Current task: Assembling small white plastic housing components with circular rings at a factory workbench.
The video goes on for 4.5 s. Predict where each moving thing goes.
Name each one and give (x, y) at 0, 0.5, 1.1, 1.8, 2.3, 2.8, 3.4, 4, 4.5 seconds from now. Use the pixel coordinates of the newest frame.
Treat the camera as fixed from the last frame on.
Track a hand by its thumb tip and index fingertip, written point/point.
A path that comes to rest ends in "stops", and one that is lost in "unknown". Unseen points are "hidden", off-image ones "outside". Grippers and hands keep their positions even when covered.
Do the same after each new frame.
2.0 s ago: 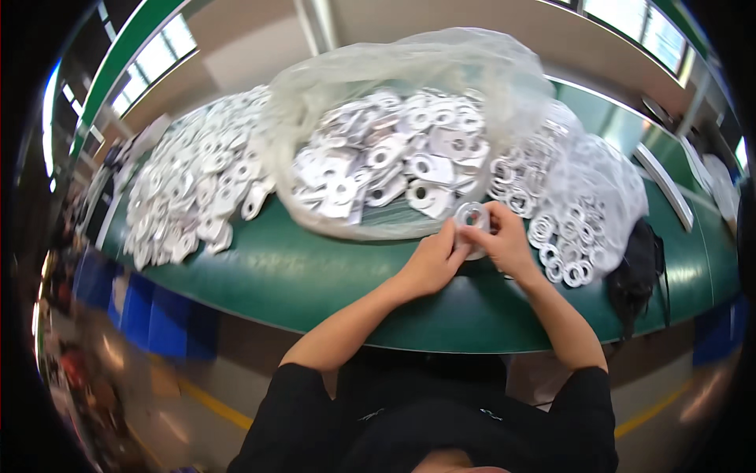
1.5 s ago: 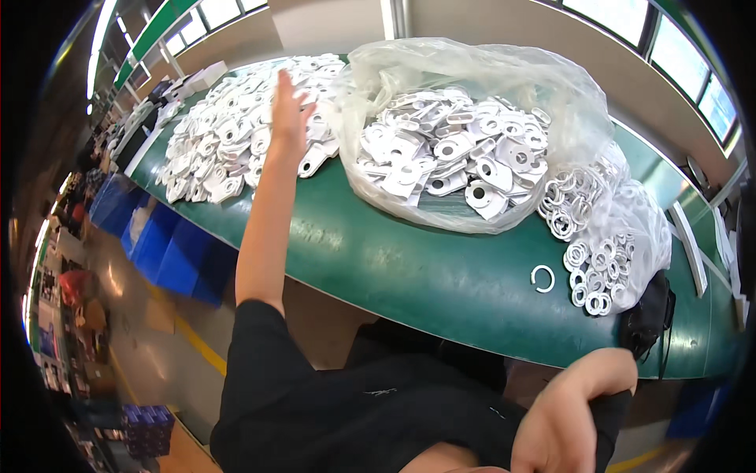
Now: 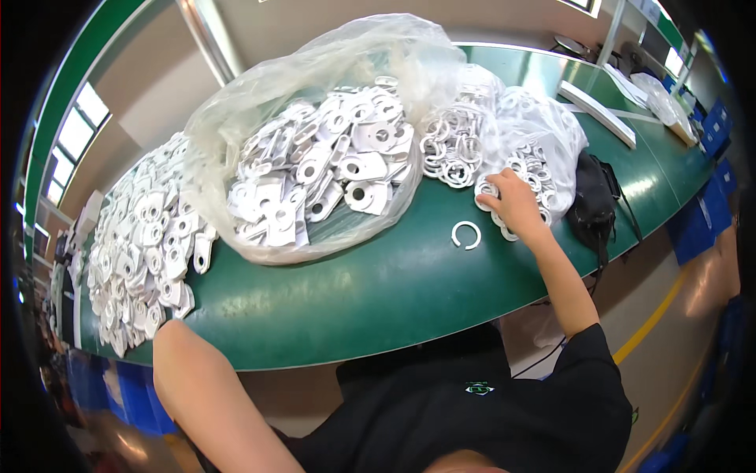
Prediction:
white plastic housing: (363, 167) (363, 167) (363, 167) (363, 167) (357, 160) (422, 229) (398, 215) (414, 217) (409, 216)
white C-shaped clip ring: (465, 235) (465, 235) (465, 235) (465, 235) (465, 235) (457, 228) (447, 219) (412, 206) (407, 204)
white plastic ring: (487, 188) (495, 185) (451, 167) (451, 169) (451, 169) (414, 214) (394, 204) (412, 206) (406, 204)
left hand: outside outside (405, 443)/(415, 465) (337, 188)/(346, 165) (348, 159)/(337, 162) (411, 206)/(423, 212) (392, 202)/(402, 195) (412, 230)/(414, 199) (400, 209)/(409, 197)
right hand: (482, 198)/(491, 182) (491, 192)/(496, 174) (445, 172)/(449, 164) (448, 169)/(449, 162) (449, 166)/(447, 157) (426, 206)/(418, 194) (445, 206)/(440, 202) (424, 197)/(424, 200) (418, 198)/(421, 205)

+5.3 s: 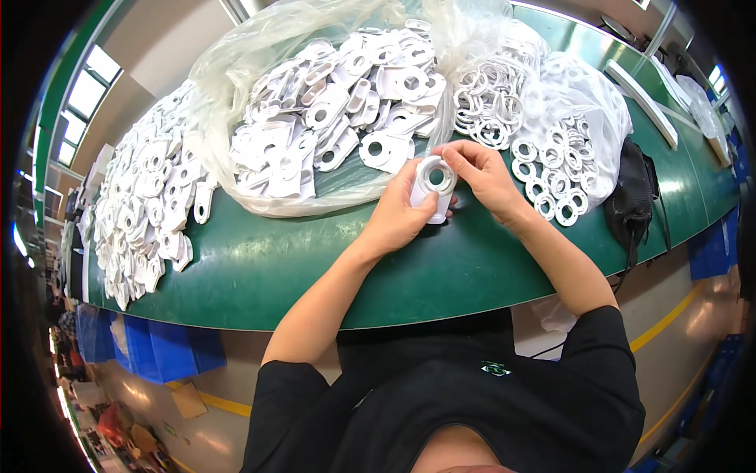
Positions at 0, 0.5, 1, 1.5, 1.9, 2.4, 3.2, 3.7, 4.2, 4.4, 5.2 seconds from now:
white plastic housing: (433, 189) (435, 202) (430, 191) (447, 186) (445, 196) (447, 172) (223, 90) hidden hidden hidden hidden
white plastic housing: (385, 151) (385, 151) (385, 151) (385, 151) (385, 151) (385, 151) (385, 151) (385, 151) (385, 151) (393, 143) (425, 193)
white C-shaped clip ring: (437, 176) (438, 191) (432, 179) (438, 182) (435, 192) (444, 162) (217, 87) hidden hidden hidden hidden
white plastic ring: (436, 176) (437, 191) (431, 179) (438, 182) (436, 192) (445, 162) (219, 86) hidden hidden hidden hidden
white plastic ring: hidden hidden hidden hidden hidden hidden hidden hidden (524, 169) (516, 173) (424, 178)
left hand: (439, 190)/(441, 168) (426, 176)/(429, 184) (411, 167)/(422, 178) (422, 167)/(433, 181) (425, 178)/(417, 192) (447, 193)/(429, 175) (233, 104)/(239, 121) (216, 135)/(209, 141) (314, 161)/(292, 128) (384, 145)/(366, 110) (419, 173)/(433, 171)
right hand: (444, 157)/(439, 149) (442, 171)/(441, 174) (444, 159)/(439, 159) (451, 162)/(447, 166) (445, 173)/(447, 175) (450, 150)/(451, 164) (457, 153)/(451, 153) (465, 152)/(462, 139) (528, 163)/(537, 152) (515, 167)/(525, 162) (466, 156)/(464, 145)

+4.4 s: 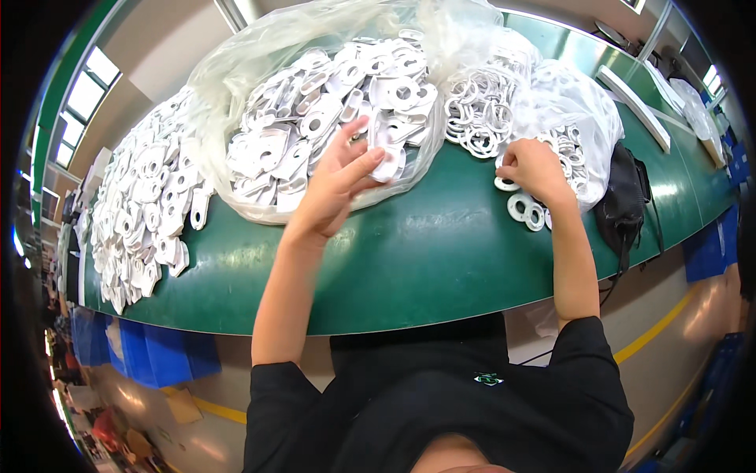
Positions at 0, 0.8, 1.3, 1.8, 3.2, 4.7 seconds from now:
white plastic housing: (385, 151) (417, 200) (415, 195) (415, 194) (426, 194) (433, 224)
white plastic ring: (507, 180) (415, 186) (414, 180) (414, 179) (425, 181) (437, 210)
white C-shaped clip ring: hidden hidden (472, 164) (467, 151) (427, 180) (438, 211)
left hand: (375, 154)/(359, 120) (410, 181)/(424, 179) (408, 174)/(423, 175) (412, 179)/(421, 174) (427, 201)/(429, 175) (423, 198)/(415, 208)
right hand: (505, 174)/(516, 169) (456, 164)/(454, 154) (472, 167)/(480, 169) (460, 163)/(471, 157) (437, 172)/(441, 170) (434, 190)/(445, 191)

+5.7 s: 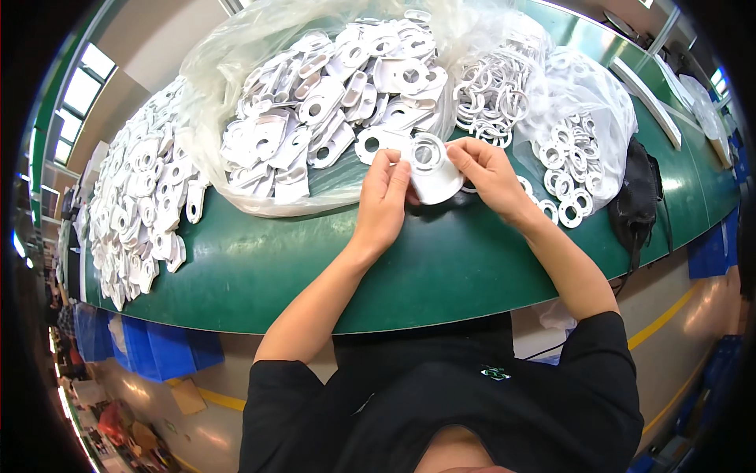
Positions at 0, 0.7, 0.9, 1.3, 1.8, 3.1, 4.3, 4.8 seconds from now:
white plastic housing: (432, 169) (442, 198) (440, 204) (442, 176) (425, 177) hidden hidden hidden
white plastic housing: (379, 145) (379, 145) (379, 145) (379, 145) (379, 145) (414, 174) (431, 191) (436, 194)
white plastic ring: (425, 154) (432, 194) (430, 198) (436, 165) (426, 161) hidden hidden hidden
white C-shaped clip ring: (426, 154) (432, 195) (430, 199) (436, 165) (426, 161) hidden hidden hidden
white plastic ring: hidden hidden hidden hidden hidden (457, 163) (431, 175) (438, 180)
white C-shaped clip ring: hidden hidden hidden hidden hidden hidden (449, 162) (440, 180)
left hand: (410, 162)/(416, 171) (420, 175)/(413, 186) (419, 177)/(411, 191) (444, 193)/(427, 173) (418, 179)/(421, 165) (379, 138)/(407, 163) (437, 204)/(437, 167) (436, 196)/(445, 168)
right hand: (452, 147)/(438, 157) (441, 175)/(437, 174) (439, 179)/(441, 181) (449, 151)/(445, 160) (458, 158)/(454, 152) (458, 163)/(467, 160) (465, 146)/(461, 144) (451, 165)/(451, 162)

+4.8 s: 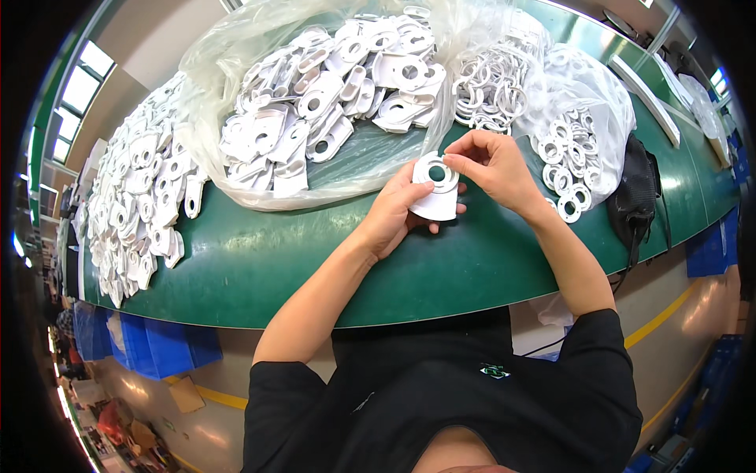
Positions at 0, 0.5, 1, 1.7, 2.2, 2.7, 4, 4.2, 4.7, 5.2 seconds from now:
white plastic housing: (435, 188) (441, 197) (440, 208) (449, 193) (434, 168) (419, 166) hidden hidden hidden hidden
white plastic housing: hidden hidden hidden hidden hidden hidden hidden hidden (294, 96) (421, 179)
white plastic ring: (437, 174) (447, 184) (445, 192) (440, 188) (434, 153) (428, 151) hidden hidden hidden hidden
white C-shaped clip ring: (439, 174) (447, 184) (446, 193) (441, 189) (434, 153) (428, 151) hidden hidden hidden hidden
white plastic ring: hidden hidden hidden hidden hidden hidden hidden hidden (515, 180) (440, 172)
left hand: (435, 190)/(443, 162) (443, 188)/(447, 169) (429, 179)/(422, 189) (433, 171)/(429, 184) (432, 169)/(418, 155) (419, 183)/(409, 160) (315, 117)/(273, 107) (323, 109)/(302, 93) (302, 97)/(281, 81) (403, 141)/(437, 163)
right hand: (450, 159)/(450, 156) (448, 159)/(444, 160) (441, 171)/(444, 172) (442, 168)/(438, 172) (452, 142)/(447, 146) (452, 158)/(443, 150) (447, 164)/(438, 161) (476, 165)/(468, 145) (533, 188)/(531, 175) (459, 167)/(461, 166)

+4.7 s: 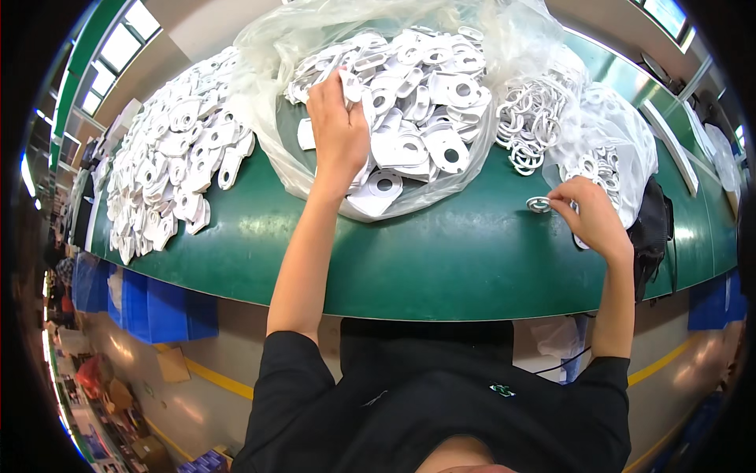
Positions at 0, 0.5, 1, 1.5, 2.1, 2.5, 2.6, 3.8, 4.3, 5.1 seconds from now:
white plastic housing: (352, 92) (458, 190) (457, 177) (452, 205) (456, 198) (462, 200) (459, 200) (460, 193) (462, 191) (469, 199)
white plastic ring: (540, 205) (477, 185) (448, 183) (442, 170) (439, 171) (450, 180) (454, 181) (455, 178) (458, 176) (472, 186)
white C-shaped clip ring: hidden hidden hidden hidden hidden hidden hidden hidden (562, 111) (477, 185)
left hand: (360, 95)/(342, 75) (448, 151)/(473, 178) (456, 187)/(450, 183) (446, 163)/(448, 165) (438, 160)/(443, 154) (455, 175)/(466, 184) (455, 173)/(464, 181) (459, 172)/(470, 172) (464, 178)/(469, 170) (469, 212)/(474, 176)
right hand: (556, 214)/(555, 202) (494, 184)/(497, 183) (509, 148)/(514, 137) (521, 144)/(528, 138) (463, 192)/(456, 165) (469, 185)/(463, 170) (475, 178)/(470, 161) (574, 119)/(586, 101) (559, 120)/(559, 111) (482, 176)/(475, 165)

